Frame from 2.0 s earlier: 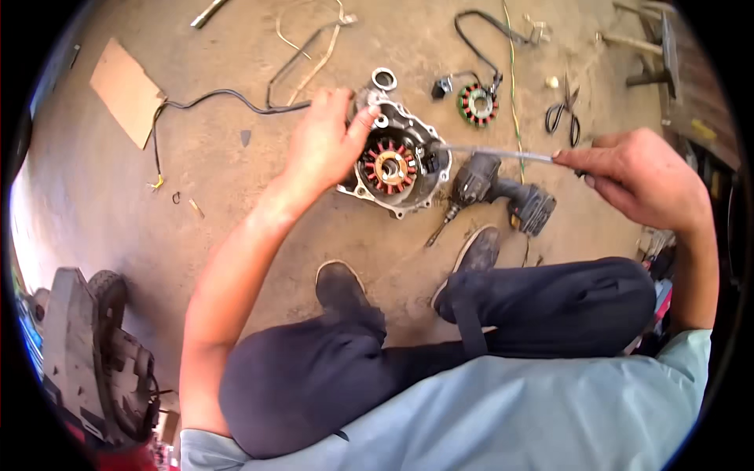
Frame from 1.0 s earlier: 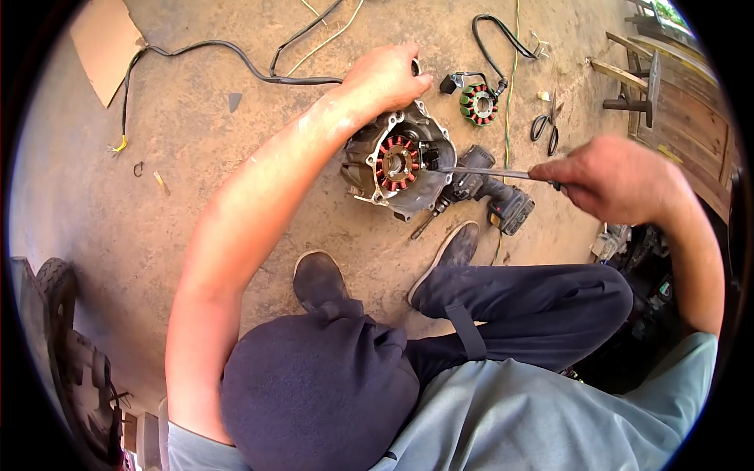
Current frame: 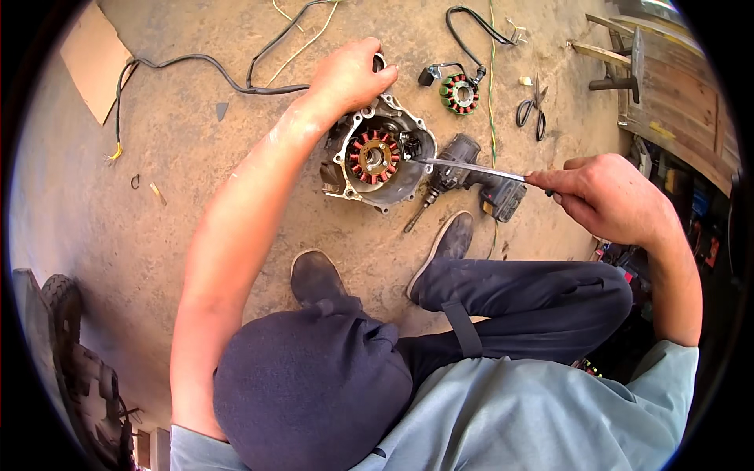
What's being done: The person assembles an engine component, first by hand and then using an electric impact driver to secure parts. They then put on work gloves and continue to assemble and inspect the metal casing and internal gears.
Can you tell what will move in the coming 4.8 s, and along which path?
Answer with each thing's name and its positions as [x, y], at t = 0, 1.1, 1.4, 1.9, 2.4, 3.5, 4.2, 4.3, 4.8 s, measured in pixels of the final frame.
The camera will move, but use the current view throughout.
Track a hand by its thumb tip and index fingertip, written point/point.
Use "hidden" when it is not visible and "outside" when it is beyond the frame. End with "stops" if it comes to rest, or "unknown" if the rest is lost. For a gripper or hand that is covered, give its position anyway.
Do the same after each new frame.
metal engine casing with copper stator: [379, 153] [370, 144] [359, 145] [357, 145] [370, 137] [394, 140] [392, 142] [392, 142] [387, 145]
green-handled screwdriver: [495, 173] [569, 139] [530, 145] [513, 121] stops
cordless impact driver: [474, 174] [474, 174] [474, 174] [463, 172] [537, 192] [520, 163] [506, 166] [504, 169] [498, 174]
long steel driver bit: [413, 219] [413, 219] [413, 219] [414, 218] [472, 189] [446, 144] [436, 142] stops
chrome socket adapter: [430, 198] [430, 198] [430, 198] [428, 198] [510, 184] [474, 149] [461, 147] [460, 148] [453, 150]
left hand: [393, 68]/[372, 57] [367, 65]/[344, 59] [345, 68]/[319, 68] [333, 81]/[298, 82] [350, 68]/[322, 67] [418, 61]/[394, 43] [408, 62]/[382, 46] [402, 62]/[376, 48] [388, 65]/[360, 48]
right hand: [570, 195]/[541, 175] [571, 170]/[568, 153] [520, 168]/[523, 157] [468, 192]/[465, 165] [538, 197]/[506, 186] [505, 175]/[501, 160] [489, 182]/[486, 166] [492, 185]/[487, 168] [495, 175]/[493, 157]

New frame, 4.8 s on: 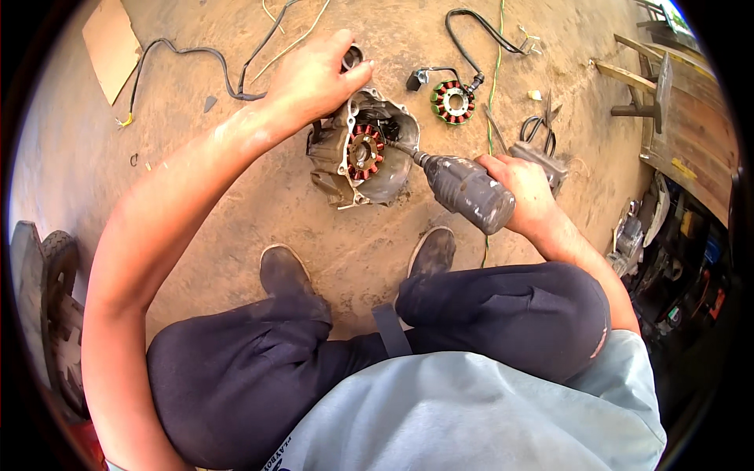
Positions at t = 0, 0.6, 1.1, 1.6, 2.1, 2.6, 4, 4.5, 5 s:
metal engine casing with copper stator: [363, 148] [346, 146] [344, 138] [343, 137] [347, 143] [348, 144] [338, 147] [342, 146] [349, 155]
cordless impact driver: [477, 191] [473, 162] [471, 148] [492, 135] [484, 146] [488, 141] [498, 179] [507, 171] [492, 189]
long steel driver bit: [401, 146] [385, 143] [372, 129] [375, 123] [354, 111] [362, 109] [397, 156] [410, 154] [406, 165]
chrome socket adapter: [421, 158] [413, 146] [402, 132] [411, 117] [401, 110] [403, 112] [433, 155] [444, 149] [432, 166]
left hand: [370, 65]/[346, 48] [348, 64]/[332, 44] [340, 58]/[329, 54] [336, 55]/[325, 53] [331, 61]/[319, 60] [332, 64]/[317, 62] [348, 66]/[334, 51] [345, 69]/[327, 54] [363, 70]/[338, 49]
right hand: [481, 193]/[482, 173] [469, 183]/[465, 164] [472, 162]/[470, 146] [463, 153]/[466, 150] [454, 148]/[463, 159] [454, 155]/[464, 159] [480, 196]/[471, 178] [489, 191]/[490, 175] [494, 208]/[491, 188]

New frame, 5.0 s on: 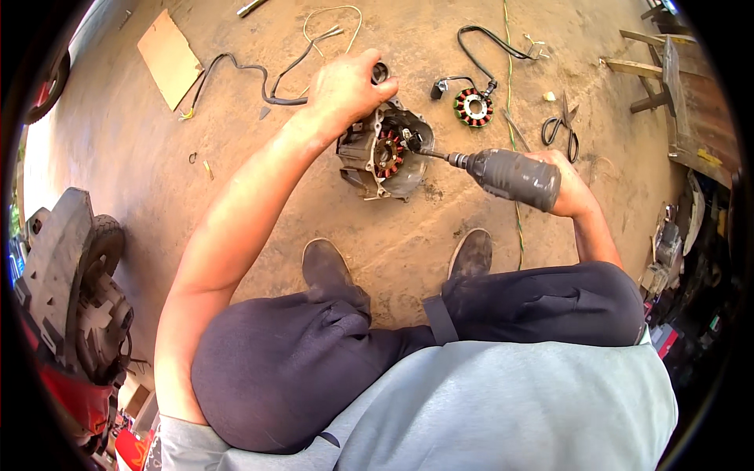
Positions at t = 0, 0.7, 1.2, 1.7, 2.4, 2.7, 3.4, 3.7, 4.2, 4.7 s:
metal engine casing with copper stator: [385, 152] [364, 146] [359, 142] [371, 134] [353, 149] stops
cordless impact driver: [515, 179] [499, 188] [485, 194] [480, 202] stops
long steel driver bit: [431, 153] [399, 138] [404, 134] [409, 130] [476, 114] [467, 110] [480, 51] [476, 17] [524, 96] [521, 105]
chrome socket adapter: [457, 159] [499, 131] stops
small steel screw: hidden hidden hidden hidden [453, 108] [443, 104] [486, 39] [477, 4] [379, 71] [381, 70]
left hand: [392, 80]/[371, 65] [337, 84]/[324, 73] [346, 78]/[334, 66] [357, 69]/[344, 60] [320, 88]/[310, 83] [351, 71]/[341, 49] [455, 44]/[446, 31] [447, 6]/[440, 1] [372, 77]/[369, 72] [326, 54]/[322, 52]
right hand: [518, 197]/[514, 178] [500, 165]/[480, 177] [485, 207]/[494, 214] [420, 134]/[435, 124] [492, 118]/[490, 129] [484, 115]/[482, 126] [510, 58]/[503, 72] [516, 22]/[505, 40] [540, 98]/[536, 99] [514, 106]/[514, 112]

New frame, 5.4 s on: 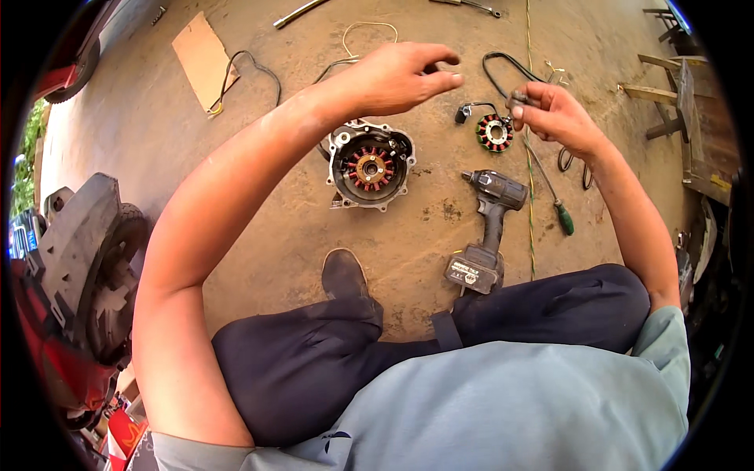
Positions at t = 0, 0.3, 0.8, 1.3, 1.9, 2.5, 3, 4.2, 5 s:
cordless impact driver: [491, 220] [491, 220] [491, 220] [491, 220] [491, 220] [491, 220] [491, 220] [448, 224] [449, 184]
long steel driver bit: [527, 101] [536, 93] [566, 67] [556, 106] [563, 98] [620, 73] outside [317, 172] [382, 163]
chrome socket adapter: [516, 100] [477, 63] [482, 23] [516, 95] [530, 76] [611, 56] [424, 8] [353, 189] [401, 167]
left hand: [457, 81]/[455, 61] [480, 89]/[482, 59] [508, 50]/[511, 33] [526, 123]/[535, 98] [534, 88]/[533, 64] [607, 72]/[614, 35] [428, 29]/[430, 15] [321, 175]/[340, 170] [395, 165]/[421, 169]
right hand: [513, 109]/[513, 111] [485, 72]/[474, 88] [548, 72]/[544, 58] [577, 121]/[573, 100] [583, 111]/[581, 101] [649, 71]/[623, 76] [556, 159]/[552, 173] [433, 259]/[429, 223] [454, 213]/[448, 192]

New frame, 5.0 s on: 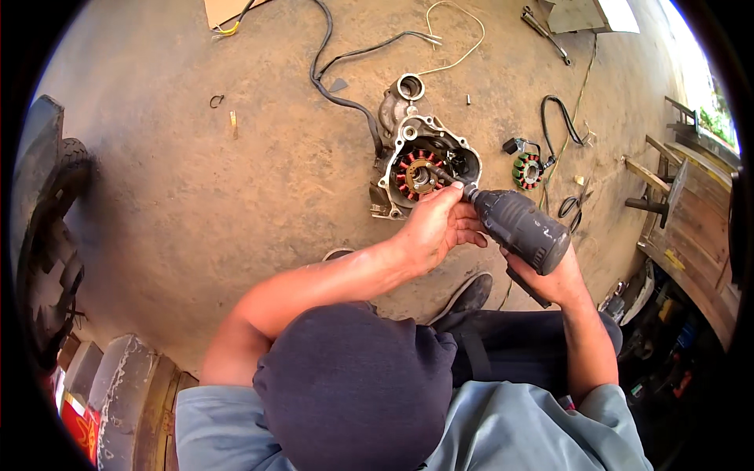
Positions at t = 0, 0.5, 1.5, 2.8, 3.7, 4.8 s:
cordless impact driver: [522, 233] [508, 223] [522, 207] [530, 234] [528, 224] [534, 245]
long steel driver bit: [443, 175] [438, 173] [445, 170] [454, 187] [457, 179] [456, 189]
chrome socket adapter: [469, 191] [468, 187] [465, 178] [481, 202] [477, 192] [485, 210]
left hand: [457, 182]/[482, 197] [417, 197]/[404, 175] [406, 203]/[388, 164] [472, 225]/[466, 182] [400, 181]/[382, 139] [462, 219]/[467, 197]
right hand: [508, 257]/[508, 234] [515, 237]/[525, 213] [516, 228]/[516, 212] [516, 258]/[520, 246] [525, 246]/[527, 234] [525, 278]/[525, 253]

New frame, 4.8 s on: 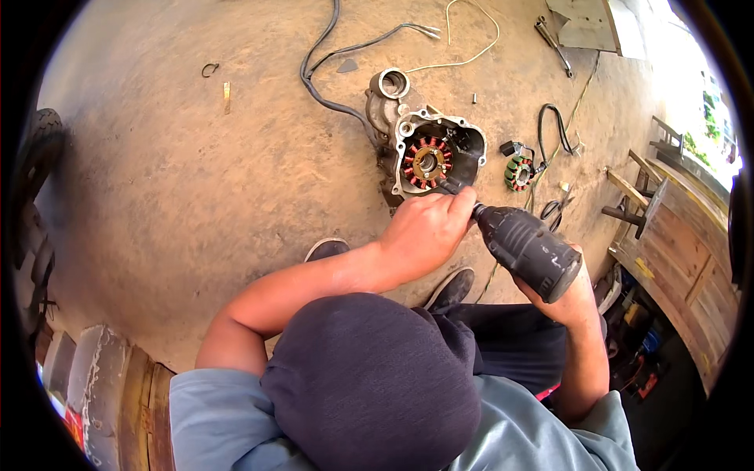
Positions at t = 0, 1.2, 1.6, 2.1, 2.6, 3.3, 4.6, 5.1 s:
metal engine casing with copper stator: [434, 158] [425, 148] stops
cordless impact driver: [528, 251] [512, 220] [510, 231] [513, 235] [538, 254] [500, 231] stops
long steel driver bit: [451, 187] [443, 169] [443, 175] [458, 216] [469, 248] [457, 241] stops
chrome socket adapter: [477, 211] [462, 178] [462, 188] [462, 189] [490, 246] [477, 237] stops
left hand: [459, 219]/[468, 199] [408, 219]/[410, 185] [407, 214]/[407, 178] [436, 190]/[449, 168] [465, 259]/[472, 243] [241, 220]/[223, 217] unknown
right hand: [516, 281]/[518, 258] [514, 244]/[512, 216] [516, 249]/[520, 228] [513, 256]/[512, 233] [532, 260]/[528, 245] [491, 234]/[489, 223] unknown

